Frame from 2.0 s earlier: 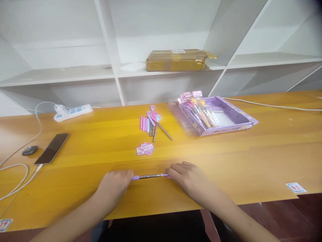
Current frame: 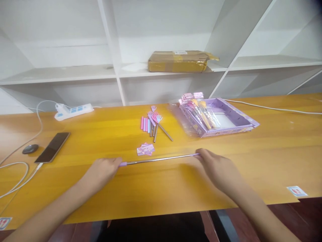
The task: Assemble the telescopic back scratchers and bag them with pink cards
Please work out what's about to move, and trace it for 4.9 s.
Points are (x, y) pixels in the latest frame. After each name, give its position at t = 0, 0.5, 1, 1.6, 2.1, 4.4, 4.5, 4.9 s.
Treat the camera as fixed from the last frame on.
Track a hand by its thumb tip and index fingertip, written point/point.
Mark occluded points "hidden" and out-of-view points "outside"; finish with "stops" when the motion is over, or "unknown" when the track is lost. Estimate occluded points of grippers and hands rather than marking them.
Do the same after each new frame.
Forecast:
purple telescopic back scratcher: (158, 159) (150, 157) (145, 141) (143, 138) (146, 141) (156, 151) (158, 152) (181, 147)
clear plastic bag: hidden hidden hidden (183, 118) (176, 123) (112, 161) (112, 160) (110, 159)
left hand: (116, 164)/(115, 168) (131, 159)/(134, 158) (137, 149)/(137, 147) (135, 149)/(133, 148) (140, 155)/(141, 159) unknown
right hand: (196, 157)/(199, 159) (165, 157)/(169, 160) (182, 126)/(181, 125) (191, 126)/(189, 128) (178, 131)/(175, 131) (155, 156)/(151, 150) (155, 155)/(151, 156) (176, 145)/(170, 147)

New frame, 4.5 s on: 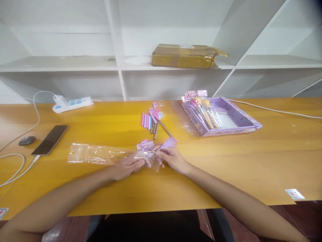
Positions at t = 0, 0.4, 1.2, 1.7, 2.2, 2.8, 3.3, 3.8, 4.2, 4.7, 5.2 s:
purple telescopic back scratcher: (159, 149) (183, 145) (161, 152) (157, 155) (157, 155) (147, 151) (139, 153) (132, 160) (140, 152) (139, 147) (133, 148)
clear plastic bag: (111, 155) (109, 154) (114, 149) (116, 149) (114, 145) (111, 143) (106, 150) (96, 157) (112, 143) (123, 142) (124, 142)
right hand: (156, 152)/(151, 153) (178, 143)/(171, 145) (160, 152)/(157, 151) (155, 157)/(153, 155) (159, 157)/(158, 160) (162, 155)/(166, 162) (155, 157)/(159, 164) (151, 162)/(148, 161) (154, 157)/(154, 157) (163, 158)/(161, 155) (154, 165)/(156, 161)

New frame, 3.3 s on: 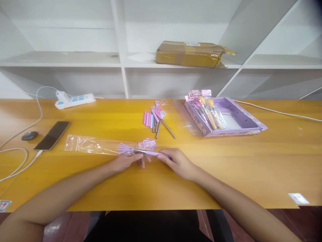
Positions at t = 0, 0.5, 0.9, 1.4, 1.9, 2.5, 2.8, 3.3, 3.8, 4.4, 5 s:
purple telescopic back scratcher: (140, 151) (133, 157) (142, 150) (141, 145) (134, 146) (136, 142) (137, 140) (139, 140) (141, 143) stops
clear plastic bag: (107, 147) (98, 153) (114, 140) (125, 139) (125, 139) (131, 137) (135, 143) (137, 141) stops
left hand: (144, 154)/(148, 163) (149, 161)/(144, 172) (143, 153)/(151, 149) (136, 141)/(140, 144) (145, 153)/(151, 156) (151, 164)/(153, 167) (147, 155)/(151, 163) (146, 152)/(150, 151) (148, 162)/(152, 157) (153, 167)/(153, 160) (152, 165)/(152, 165)
right hand: (157, 156)/(160, 163) (152, 160)/(150, 160) (156, 156)/(155, 156) (165, 157)/(163, 154) (155, 164)/(158, 160) (151, 167)/(150, 156) (152, 180)/(149, 155) (156, 168)/(152, 169) (155, 161)/(157, 163) (154, 161)/(156, 163) (153, 160)/(156, 158)

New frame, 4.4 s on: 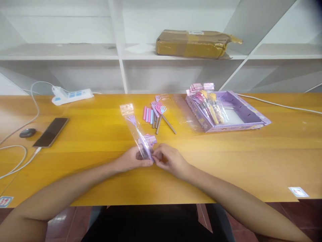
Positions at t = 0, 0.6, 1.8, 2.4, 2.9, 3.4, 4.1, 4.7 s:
purple telescopic back scratcher: (141, 139) (142, 141) (146, 145) (158, 170) (151, 185) (152, 186) stops
clear plastic bag: (138, 135) (138, 135) (144, 139) (158, 168) (151, 185) stops
pink label card: hidden hidden hidden hidden hidden hidden (152, 139) (159, 137)
left hand: (152, 163)/(153, 156) (152, 161)/(152, 161) (155, 172)/(156, 166) (158, 199)/(163, 189) (147, 146)/(144, 143) unknown
right hand: (154, 157)/(156, 159) (153, 156)/(156, 154) (152, 170)/(150, 176) (153, 164)/(155, 164) (156, 165)/(157, 170) (158, 148)/(154, 147) (157, 145)/(158, 143) (161, 140)/(161, 141)

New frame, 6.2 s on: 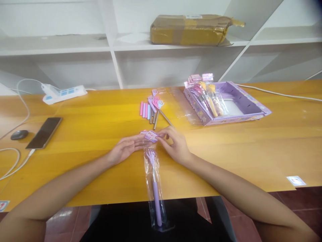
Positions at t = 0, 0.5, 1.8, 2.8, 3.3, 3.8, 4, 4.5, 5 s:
pink label card: (150, 136) (150, 140) (149, 142) (145, 142) (145, 143) (145, 144) (145, 143) (144, 143) (143, 137)
left hand: (135, 142)/(147, 137) (136, 142)/(150, 138) (135, 143)/(148, 132) (144, 143)/(148, 139) (145, 145)/(147, 140) (144, 147)/(148, 140) (143, 147)/(147, 139) (141, 147)/(146, 140) (136, 143)/(144, 135)
right hand: (158, 137)/(156, 135) (158, 139)/(153, 138) (158, 144)/(148, 137) (156, 156)/(143, 152) (158, 151)/(144, 150) (162, 150)/(152, 152) (164, 144)/(158, 146) (161, 150)/(155, 149) (153, 178)/(155, 176)

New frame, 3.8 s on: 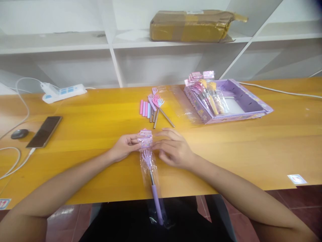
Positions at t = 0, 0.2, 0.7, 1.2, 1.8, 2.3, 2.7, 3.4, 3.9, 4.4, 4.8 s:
purple telescopic back scratcher: (153, 183) (153, 183) (152, 183) (156, 177) (231, 86) (221, 94) (216, 99) (217, 96) stops
clear plastic bag: (152, 181) (152, 180) (151, 180) (155, 177) (230, 79) (221, 90) (215, 96) (217, 93) stops
pink label card: (145, 143) (145, 142) (144, 141) (143, 135) (231, 51) (216, 66) (207, 74) (208, 73) stops
left hand: (145, 145)/(148, 138) (144, 146)/(147, 138) (141, 146)/(146, 139) (136, 141)/(144, 134) (134, 141)/(146, 136) (134, 141)/(146, 136) (135, 142)/(147, 137) (136, 143)/(147, 140) (136, 141)/(145, 140) (134, 104)/(134, 105) (140, 108)/(136, 110)
right hand: (162, 148)/(152, 150) (164, 143)/(158, 145) (161, 148)/(155, 147) (153, 177)/(155, 174) (229, 78)/(226, 86) unknown

